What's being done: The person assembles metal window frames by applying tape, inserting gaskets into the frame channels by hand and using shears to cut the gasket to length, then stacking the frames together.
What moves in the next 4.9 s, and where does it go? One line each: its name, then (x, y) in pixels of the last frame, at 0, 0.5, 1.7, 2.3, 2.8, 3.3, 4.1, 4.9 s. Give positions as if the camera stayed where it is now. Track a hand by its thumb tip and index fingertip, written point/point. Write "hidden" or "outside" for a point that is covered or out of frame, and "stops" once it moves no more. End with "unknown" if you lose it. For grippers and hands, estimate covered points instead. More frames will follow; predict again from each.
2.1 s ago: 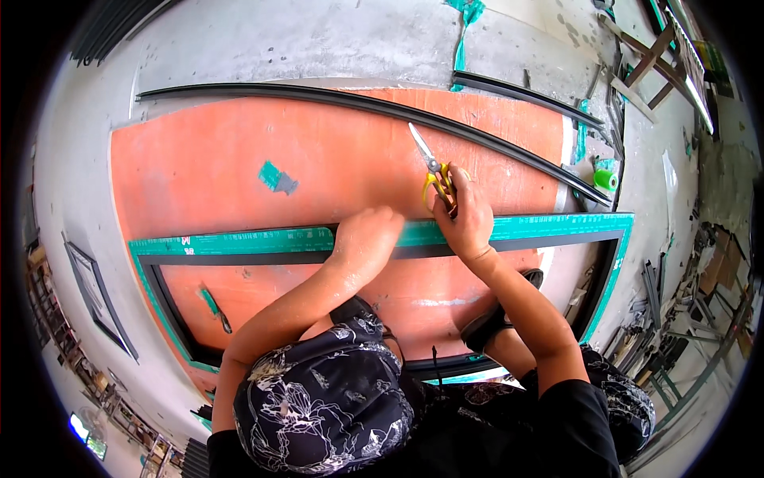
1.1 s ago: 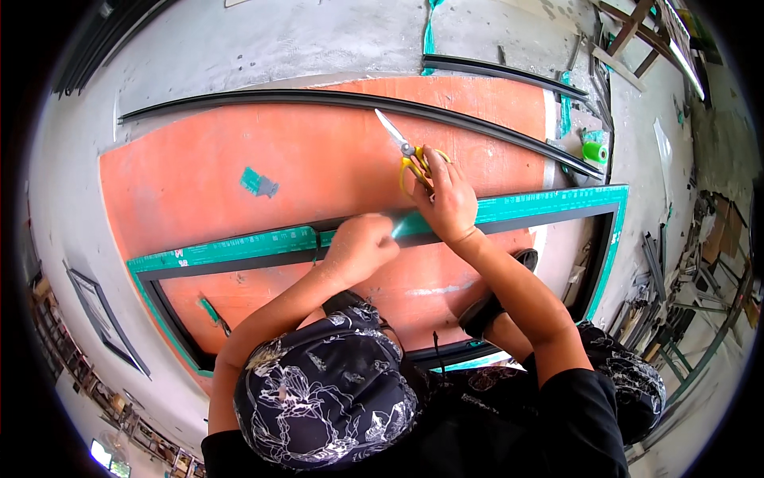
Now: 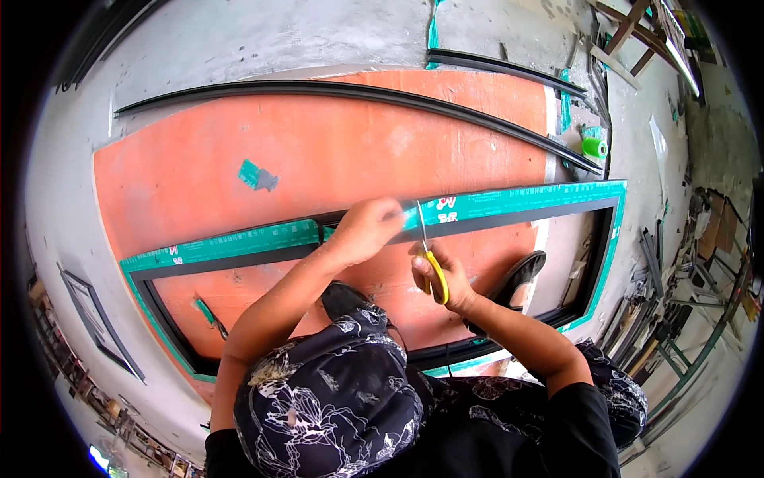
yellow-handled scissors: (430, 256) (436, 254) (329, 266) (370, 102) (334, 142) stops
black window frame with green tape: (400, 223) (400, 223) (400, 223) (400, 223) (400, 223) (400, 223) (400, 223) (346, 301)
long black profile strip: (384, 96) (384, 96) (384, 96) (384, 96) (384, 96) (358, 93) (339, 42) (297, 68)
strip of green protective tape: (408, 219) (414, 218) (212, 277) (192, 188) (282, 151) (306, 188) stops
left hand: (403, 219)/(396, 224) (405, 218)/(400, 225) (166, 254)/(173, 268) (197, 204)/(190, 195) (297, 197)/(263, 182) (225, 342)/(232, 351) (319, 358)/(322, 363) (463, 418)/(475, 402)
right hand: (415, 260)/(412, 255) (425, 254)/(414, 251) (324, 245)/(306, 259) (398, 105)/(381, 83) (399, 227)/(394, 194) (507, 141)/(502, 133) (479, 78)/(468, 52) (444, 109)/(443, 83)

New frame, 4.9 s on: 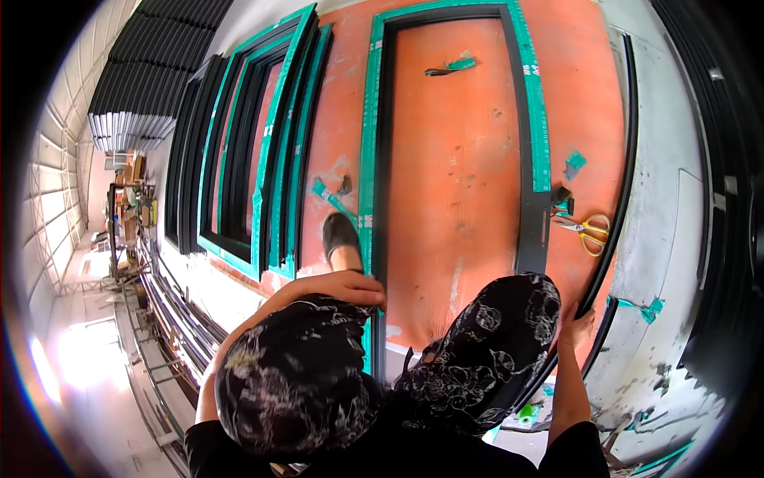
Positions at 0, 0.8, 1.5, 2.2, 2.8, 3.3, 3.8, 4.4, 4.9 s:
long black profile strip: (623, 203) (648, 241) (606, 377) (600, 422) (466, 264) (417, 194) (409, 192) (410, 194) (391, 222)
left hand: (381, 301)/(383, 311) (379, 256)/(371, 261) (380, 259)/(375, 263) (378, 255)/(364, 253) (451, 238)/(458, 250) (424, 136)/(421, 153) (412, 137)/(409, 154) (414, 140)/(412, 153) (401, 137)/(363, 118)
right hand: (576, 304)/(592, 306) (598, 313)/(609, 320) (522, 325)/(541, 301) (631, 455)/(614, 455) (443, 319)/(445, 298) (397, 356)/(407, 344) (397, 342)/(404, 336) (399, 337)/(402, 337) (384, 324)/(395, 318)

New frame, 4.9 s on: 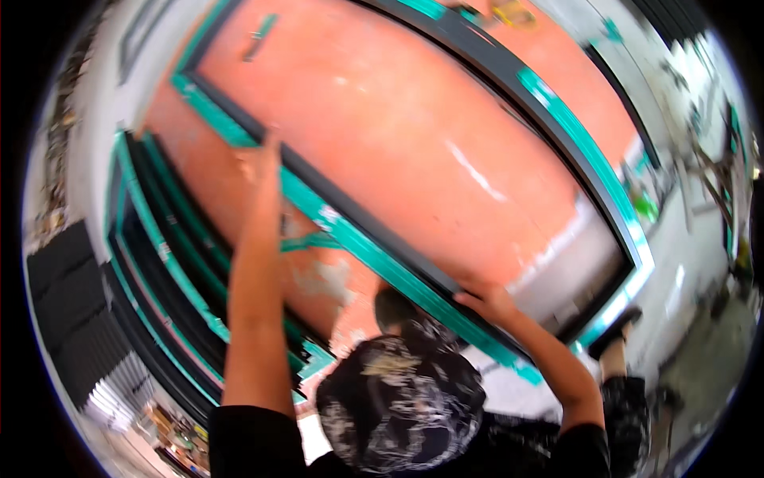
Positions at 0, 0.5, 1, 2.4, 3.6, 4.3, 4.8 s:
black window frame with green tape: (480, 43) (480, 43) (480, 43) (486, 50) (467, 44) outside outside
long black profile strip: (352, 213) (366, 226) (373, 228) (358, 213) hidden hidden hidden
green roll of stretch film: (645, 207) (645, 207) (645, 207) (645, 207) (625, 191) (680, 194) hidden
left hand: (277, 131)/(231, 156) (267, 126)/(232, 147) (264, 128)/(246, 145) (276, 130)/(256, 160) (569, 126)/(547, 125) (560, 66)/(537, 85) unknown
right hand: (458, 299)/(459, 284) (447, 300)/(455, 292) (457, 317)/(463, 301) (443, 324)/(461, 289) (621, 175)/(614, 187) (682, 188)/(672, 188) unknown

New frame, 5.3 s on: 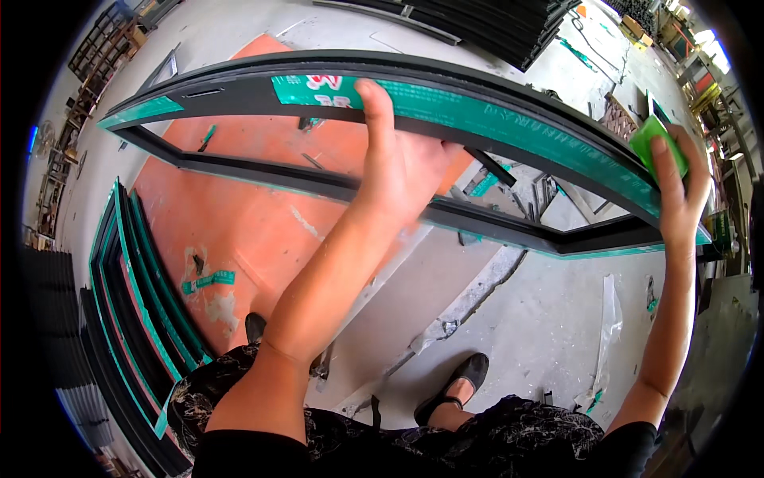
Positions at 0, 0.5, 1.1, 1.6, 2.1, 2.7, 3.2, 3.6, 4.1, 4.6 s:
black window frame with green tape: (221, 96) (278, 49) (415, 28) (360, 8) (280, 44) (221, 130) (238, 179) (254, 194) (245, 180) (241, 150)
green roll of stretch film: (658, 148) (635, 98) (637, 92) (626, 65) (634, 110) (638, 132) (626, 144) (622, 151) outside outside
small green tape scrap: hidden (425, 196) (392, 234) (321, 233) stops
left hand: (333, 82)/(439, 60) (435, 201)/(420, 199) (379, 203)/(376, 200) (294, 135)/(293, 128) (304, 18)/(292, 35) (263, 68)/(267, 69) (265, 82)/(269, 81) (270, 81)/(272, 84) (259, 104)/(263, 96) (278, 78)/(282, 67)
right hand: (648, 137)/(656, 125) (624, 92)/(635, 87) (606, 98)/(625, 84) (602, 67)/(618, 74) (647, 130)/(649, 131) (630, 178)/(637, 175) (620, 177)/(638, 189) (612, 184)/(633, 199) (409, 33)/(420, 26) outside/(366, 17)

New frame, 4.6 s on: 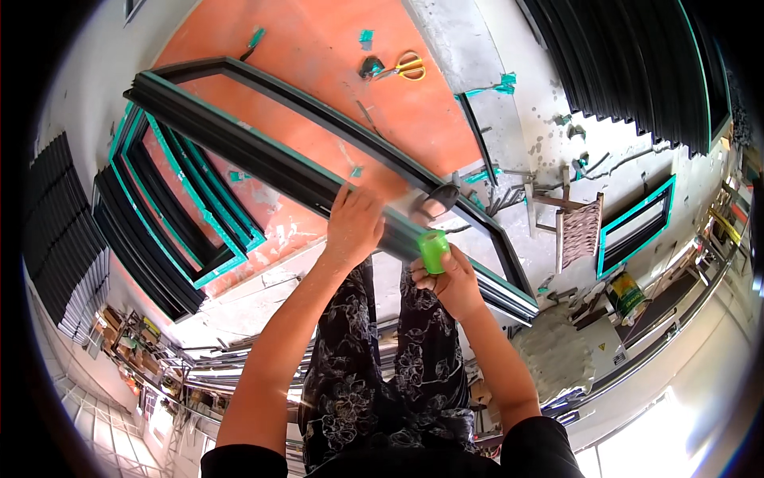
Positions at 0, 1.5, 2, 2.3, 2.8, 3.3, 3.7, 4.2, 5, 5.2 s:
green roll of stretch film: (434, 251) (403, 270) (401, 269) (401, 260) (383, 265) (387, 254) (449, 218) (400, 193) hidden hidden
left hand: (380, 215)/(381, 198) (383, 261)/(384, 256) (376, 261)/(376, 256) (367, 265)/(371, 255) (369, 280)/(370, 265) (358, 278)/(363, 272) (330, 284)/(328, 283) (399, 204)/(410, 195) (396, 204)/(406, 203) (396, 207)/(404, 209)
right hand: (441, 257)/(432, 245) (428, 275)/(405, 251) (422, 264)/(402, 254) (424, 256)/(407, 243) (395, 264)/(386, 250) (405, 248)/(389, 241) (447, 213)/(456, 206) (384, 198)/(411, 190) (366, 237)/(370, 223) (363, 235)/(360, 227)

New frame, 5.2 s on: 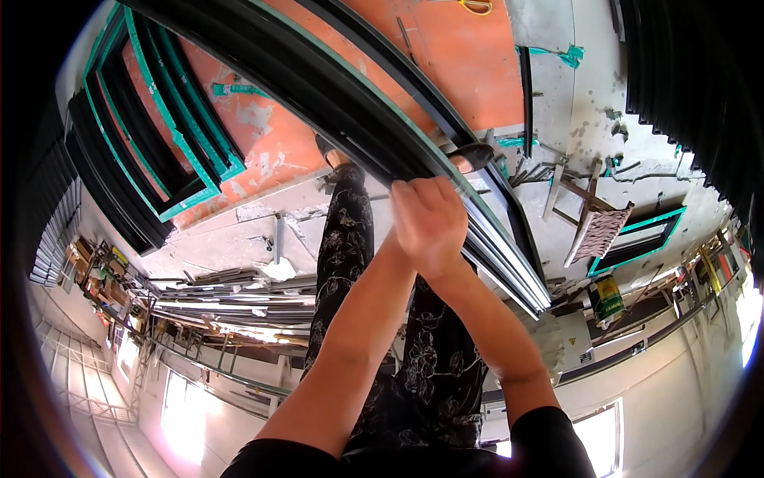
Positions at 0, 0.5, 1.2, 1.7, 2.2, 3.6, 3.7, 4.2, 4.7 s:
black window frame with green tape: (351, 121) (351, 121) (351, 121) (351, 121) (351, 121) (351, 121) (351, 121) (351, 121) (395, 144)
green roll of stretch film: hidden hidden (411, 270) (497, 200) hidden hidden hidden (437, 262) (518, 164)
left hand: (440, 161)/(449, 166) (445, 159)/(445, 169) (389, 249)/(414, 247) (377, 171)/(406, 167) (390, 166)/(411, 172) (404, 154)/(424, 158) (384, 172)/(402, 176) (408, 237)/(421, 243) (506, 162)/(479, 173)
right hand: (400, 197)/(400, 186) (429, 218)/(465, 173) (426, 282)/(437, 226) (483, 213)/(492, 168) (468, 154)/(470, 132) (451, 150)/(453, 137) (474, 157)/(476, 148) (417, 279)/(446, 234) (507, 159)/(524, 152)

